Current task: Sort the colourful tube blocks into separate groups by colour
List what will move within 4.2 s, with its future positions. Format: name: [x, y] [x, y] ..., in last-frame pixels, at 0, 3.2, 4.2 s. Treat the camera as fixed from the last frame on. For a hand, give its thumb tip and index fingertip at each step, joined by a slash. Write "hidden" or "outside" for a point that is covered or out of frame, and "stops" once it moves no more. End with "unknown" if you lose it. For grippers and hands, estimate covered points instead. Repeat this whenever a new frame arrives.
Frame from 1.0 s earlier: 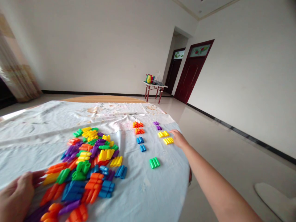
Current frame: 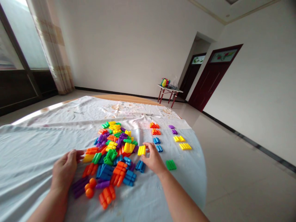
yellow three-tube block: [142, 150] [185, 144] [185, 144]
blue three-tube block: [141, 166] [141, 166] [146, 154]
right hand: [145, 156]/[142, 144] [166, 145]/[160, 140] [149, 158]/[144, 149]

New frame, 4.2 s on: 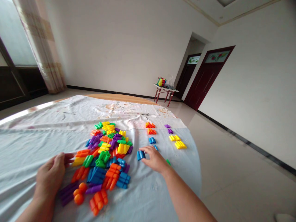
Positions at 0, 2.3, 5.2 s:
blue three-tube block: [141, 155] [157, 141] [157, 141]
blue three-tube block: [123, 184] [130, 162] [162, 140]
right hand: [144, 159]/[139, 150] [131, 163]/[132, 161] [167, 141]/[161, 135]

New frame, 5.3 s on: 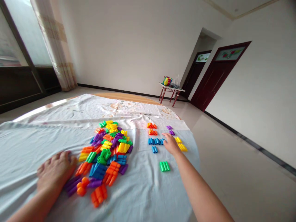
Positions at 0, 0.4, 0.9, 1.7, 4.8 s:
blue three-tube block: [122, 159] [122, 159] [128, 164] [126, 160] [126, 160]
orange three-tube block: [114, 169] [114, 169] [114, 169] [118, 175] [153, 126]
right hand: [165, 141]/[160, 135] [127, 161]/[124, 158] [126, 167]/[123, 160] [115, 184]/[113, 172] [155, 125]/[151, 121]

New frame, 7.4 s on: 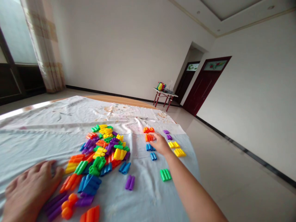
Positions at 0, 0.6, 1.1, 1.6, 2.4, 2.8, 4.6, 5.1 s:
orange three-tube block: [151, 138] [157, 139] stops
orange three-tube block: [90, 215] [90, 215] [90, 215] [93, 221] [115, 191] [116, 186] [154, 130] [156, 132]
right hand: [151, 142]/[148, 135] [160, 140]/[156, 136] [146, 141]/[141, 138] outside/[87, 214] [114, 200]/[110, 189] [111, 202]/[114, 183] [153, 131]/[150, 128] [127, 174]/[129, 161]

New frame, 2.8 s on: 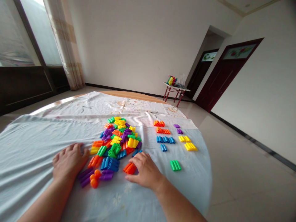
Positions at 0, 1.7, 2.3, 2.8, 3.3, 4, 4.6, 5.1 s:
blue three-tube block: [137, 153] [137, 153] [138, 152] [144, 149] [145, 153] [162, 137] [163, 136] [170, 135]
orange three-tube block: [130, 168] [164, 123] [166, 125] stops
right hand: [127, 179]/[129, 166] [164, 124]/[160, 120] [139, 159]/[141, 149] [146, 156]/[144, 144] [147, 158]/[142, 147] [164, 140]/[160, 133] [164, 138]/[161, 133] [173, 138]/[168, 133]

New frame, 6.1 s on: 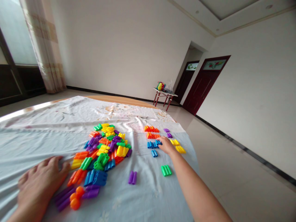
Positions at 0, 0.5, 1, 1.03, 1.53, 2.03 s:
right hand: [160, 145]/[156, 140] [161, 146]/[156, 140] [160, 146]/[155, 141] [160, 146]/[155, 141] [162, 142]/[156, 138] [135, 169]/[133, 164]

